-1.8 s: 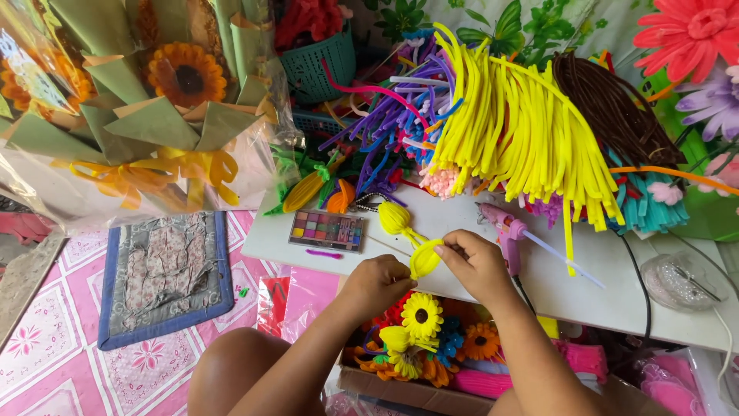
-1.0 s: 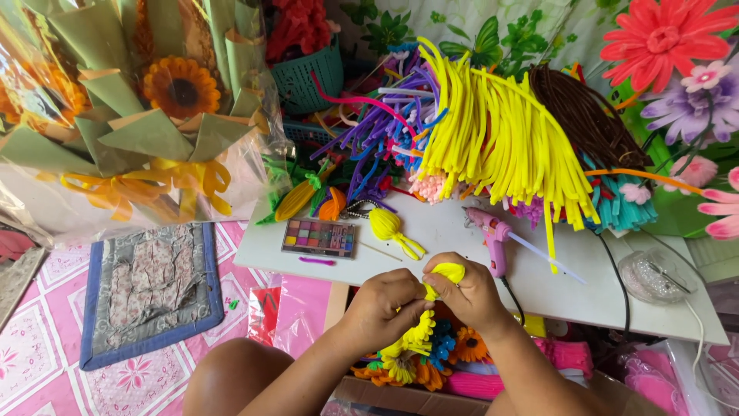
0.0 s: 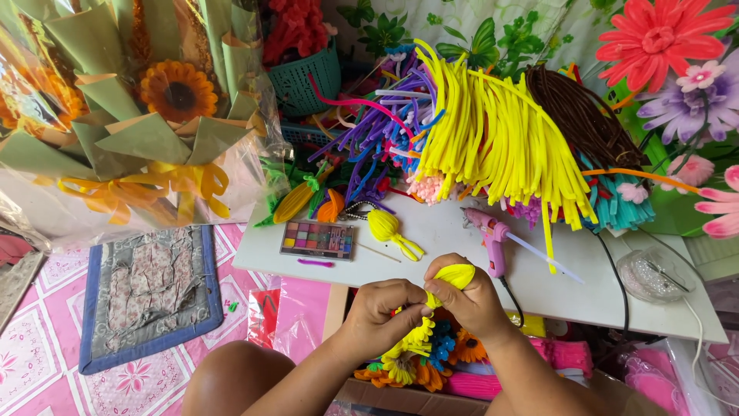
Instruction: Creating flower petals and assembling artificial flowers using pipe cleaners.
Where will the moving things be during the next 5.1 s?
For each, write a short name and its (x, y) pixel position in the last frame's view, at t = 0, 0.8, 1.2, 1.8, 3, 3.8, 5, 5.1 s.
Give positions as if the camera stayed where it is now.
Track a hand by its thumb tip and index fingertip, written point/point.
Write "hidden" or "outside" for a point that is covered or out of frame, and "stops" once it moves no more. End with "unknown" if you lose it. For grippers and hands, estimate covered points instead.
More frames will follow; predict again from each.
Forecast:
yellow pipe cleaner petal: (450, 278) (445, 275) (443, 279) (440, 293) (394, 250) (392, 256) stops
single yellow pipe cleaner: hidden hidden hidden hidden hidden hidden (493, 290) (481, 269)
left hand: (426, 313)/(425, 311) (426, 306)/(421, 307) (426, 312)/(423, 311) (426, 316)/(423, 317) (383, 272)/(378, 263) (396, 282)/(382, 286) (374, 301)/(380, 286) (352, 284)/(361, 271)
right hand: (431, 285)/(429, 280) (427, 278)/(421, 266) (433, 278)/(428, 261) (443, 276)/(434, 266) (483, 277)/(479, 268) (535, 198)/(534, 186) (613, 310)/(615, 292) (604, 282)/(607, 265)

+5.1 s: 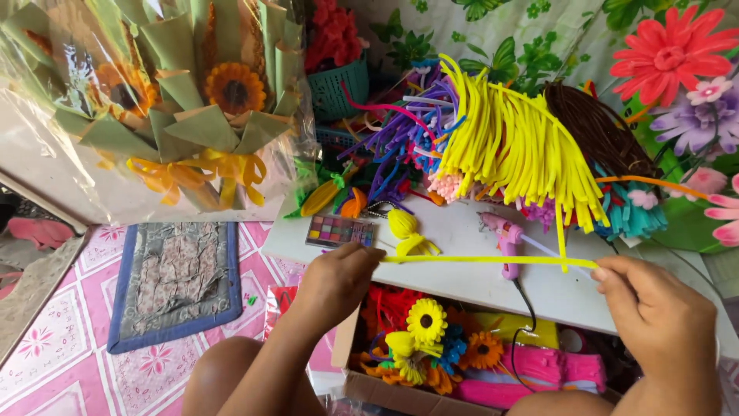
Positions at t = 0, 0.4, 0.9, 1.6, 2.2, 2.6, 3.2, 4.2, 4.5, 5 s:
single yellow pipe cleaner: (490, 259) (466, 209) (430, 213) (384, 204) (387, 203) (389, 210) (401, 269) (386, 329) (449, 312) (498, 285)
left hand: (371, 267)/(380, 255) (370, 255)/(372, 244) (423, 276)/(422, 273) (413, 279)/(414, 270) (420, 283)/(421, 273) (422, 288)/(420, 280) (430, 340)/(442, 329) (334, 277)/(342, 274) (390, 286)/(396, 273) (482, 289)/(487, 286)
right hand: (604, 278)/(607, 261) (561, 261)/(568, 245) (446, 291)/(440, 285) (433, 309)/(426, 298) (432, 313)/(430, 311) (439, 306)/(428, 309) (448, 352)/(440, 346) (440, 383)/(430, 387) (493, 375)/(495, 378) (490, 312)/(479, 301)

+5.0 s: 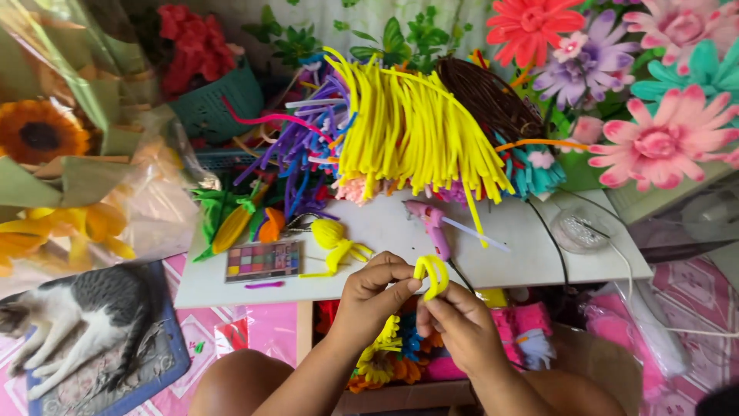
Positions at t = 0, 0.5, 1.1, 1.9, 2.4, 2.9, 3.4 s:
single yellow pipe cleaner: (432, 275) (456, 286) (444, 269) (440, 281) (450, 276) (452, 279) (455, 276)
left hand: (416, 286)/(420, 281) (450, 290)/(457, 286) (447, 299)/(456, 282) (458, 301)/(461, 286) (446, 276)/(453, 272) (445, 271)/(451, 272) (447, 267)/(450, 265)
right hand: (432, 303)/(419, 295) (454, 296)/(443, 294) (463, 293)/(456, 295) (469, 307)/(467, 306) (475, 302)/(475, 297) (475, 305)/(476, 302) (480, 300)/(479, 301)

